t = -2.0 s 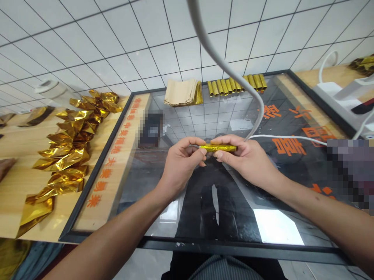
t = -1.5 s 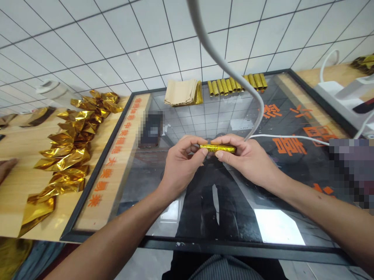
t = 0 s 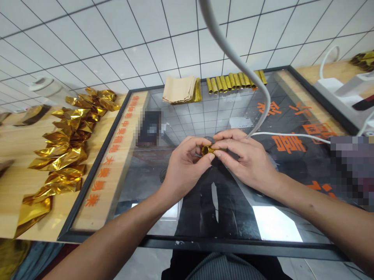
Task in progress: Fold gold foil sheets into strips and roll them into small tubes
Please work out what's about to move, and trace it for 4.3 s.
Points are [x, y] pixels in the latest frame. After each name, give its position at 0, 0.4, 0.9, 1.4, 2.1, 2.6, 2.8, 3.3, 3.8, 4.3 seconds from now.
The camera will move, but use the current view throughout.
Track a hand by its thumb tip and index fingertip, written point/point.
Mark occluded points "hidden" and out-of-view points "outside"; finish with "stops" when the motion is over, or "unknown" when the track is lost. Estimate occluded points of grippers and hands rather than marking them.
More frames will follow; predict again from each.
small rolled gold foil piece: [210, 150] [210, 150] [211, 151] [213, 153] [216, 150] [216, 150] [216, 150] [214, 150] [215, 147] [219, 148]
left hand: [215, 155]/[213, 148] [215, 155]/[212, 148] [216, 154]/[214, 149] [211, 148]/[212, 148] [212, 148]/[211, 148] [211, 149]/[212, 149] [210, 149]/[211, 148] [213, 152]/[212, 152] [209, 152]/[209, 153] [209, 152]/[210, 151]
right hand: [219, 151]/[211, 150] [218, 151]/[211, 151] [219, 152]/[213, 154] [219, 150]/[214, 154] [217, 153]/[213, 149] [218, 153]/[211, 149] [217, 153]/[212, 150] [218, 152]/[210, 150] [218, 151]/[212, 136] [216, 155]/[209, 143]

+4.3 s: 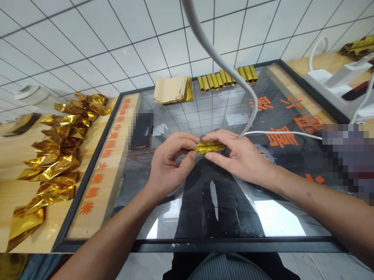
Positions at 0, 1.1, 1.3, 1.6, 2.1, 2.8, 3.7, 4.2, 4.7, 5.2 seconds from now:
left hand: [200, 152]/[201, 151] [203, 147]/[198, 152] [202, 146]/[198, 152] [199, 148]/[196, 155] [204, 149]/[200, 149] [202, 149]/[198, 151] [193, 147]/[189, 150] [199, 146]/[194, 147] [197, 146]/[193, 147] [201, 149]/[197, 150]
right hand: [209, 154]/[201, 143] [211, 152]/[200, 142] [210, 153]/[199, 144] [207, 153]/[198, 147] [208, 149]/[200, 143] [208, 154]/[199, 146] [210, 154]/[198, 145] [210, 153]/[198, 144] [209, 151]/[201, 143] [212, 144]/[202, 143]

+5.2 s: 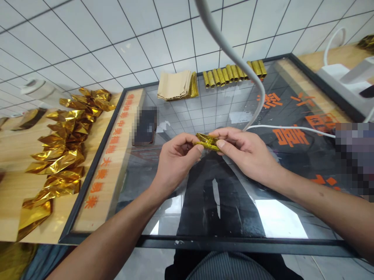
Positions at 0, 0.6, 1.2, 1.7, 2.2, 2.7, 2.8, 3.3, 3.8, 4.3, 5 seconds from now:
left hand: [206, 146]/[202, 147] [206, 144]/[204, 146] [203, 141]/[201, 133] [204, 144]/[203, 141] [207, 145]/[205, 143] [207, 145]/[205, 143] [207, 145]/[204, 142] [207, 146]/[207, 144] [206, 150]/[210, 146] [207, 153]/[211, 149] [205, 149]/[206, 148]
right hand: [218, 141]/[207, 140] [219, 147]/[214, 142] [218, 150]/[213, 152] [219, 148]/[214, 149] [221, 145]/[215, 148] [217, 150]/[213, 153] [217, 150]/[214, 154] [220, 148]/[217, 151] [220, 148]/[218, 151] [219, 148]/[218, 151] [220, 149]/[213, 145]

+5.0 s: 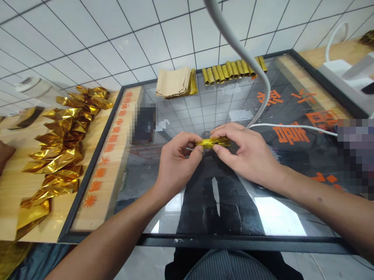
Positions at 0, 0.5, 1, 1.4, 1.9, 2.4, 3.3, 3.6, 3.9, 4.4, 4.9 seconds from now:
small rolled gold foil piece: [213, 143] [210, 145] [208, 147] [207, 147] [209, 145] [210, 145] [212, 142] [213, 139] [209, 135] stops
right hand: [220, 147]/[212, 143] [218, 151]/[209, 149] [216, 150]/[206, 148] [216, 151]/[208, 148] [217, 149]/[208, 145] [217, 149]/[210, 147] [218, 145]/[210, 141] [216, 144]/[212, 127] [215, 138]/[221, 128] [213, 134]/[222, 134] [216, 129]/[224, 138]

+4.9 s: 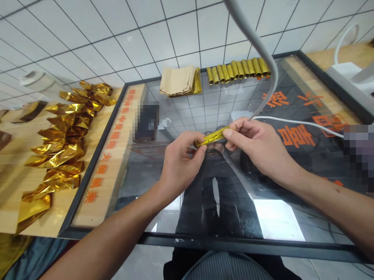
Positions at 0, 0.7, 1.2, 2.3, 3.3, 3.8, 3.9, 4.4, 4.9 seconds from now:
small rolled gold foil piece: [213, 137] [214, 139] [214, 142] [216, 143] [211, 144] [211, 145] [211, 145] [210, 147] [209, 149]
left hand: [202, 148]/[207, 145] [206, 149]/[211, 147] [206, 149]/[207, 150] [207, 151]/[211, 152] [204, 151]/[206, 151] stops
right hand: [221, 129]/[229, 138] [220, 131]/[226, 139] [214, 143]/[217, 146] [218, 145]/[220, 144] [216, 145]/[217, 144] [215, 144]/[217, 143] [214, 145]/[217, 143] [214, 146]/[218, 145] [215, 147]/[218, 147]

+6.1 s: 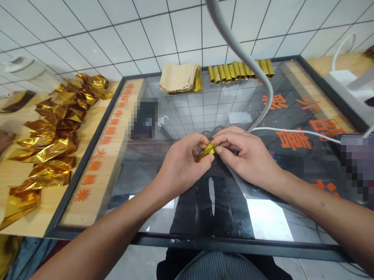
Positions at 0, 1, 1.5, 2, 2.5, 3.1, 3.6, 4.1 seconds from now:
small rolled gold foil piece: [206, 152] [206, 147] [208, 148] [211, 147] [208, 149] [207, 150] [208, 143] [209, 140]
left hand: [210, 157]/[209, 150] [204, 154]/[208, 146] [205, 156]/[209, 152] [210, 151]/[210, 151] [213, 151]/[211, 151] [208, 152]/[212, 152] [208, 148]/[209, 145] [214, 142]/[208, 135]
right hand: [220, 148]/[212, 148] [220, 145]/[218, 147] [220, 144]/[220, 149] [216, 147]/[209, 133] [214, 147]/[211, 143] [215, 149]/[215, 149] [218, 142]/[218, 140] [216, 142]/[216, 134]

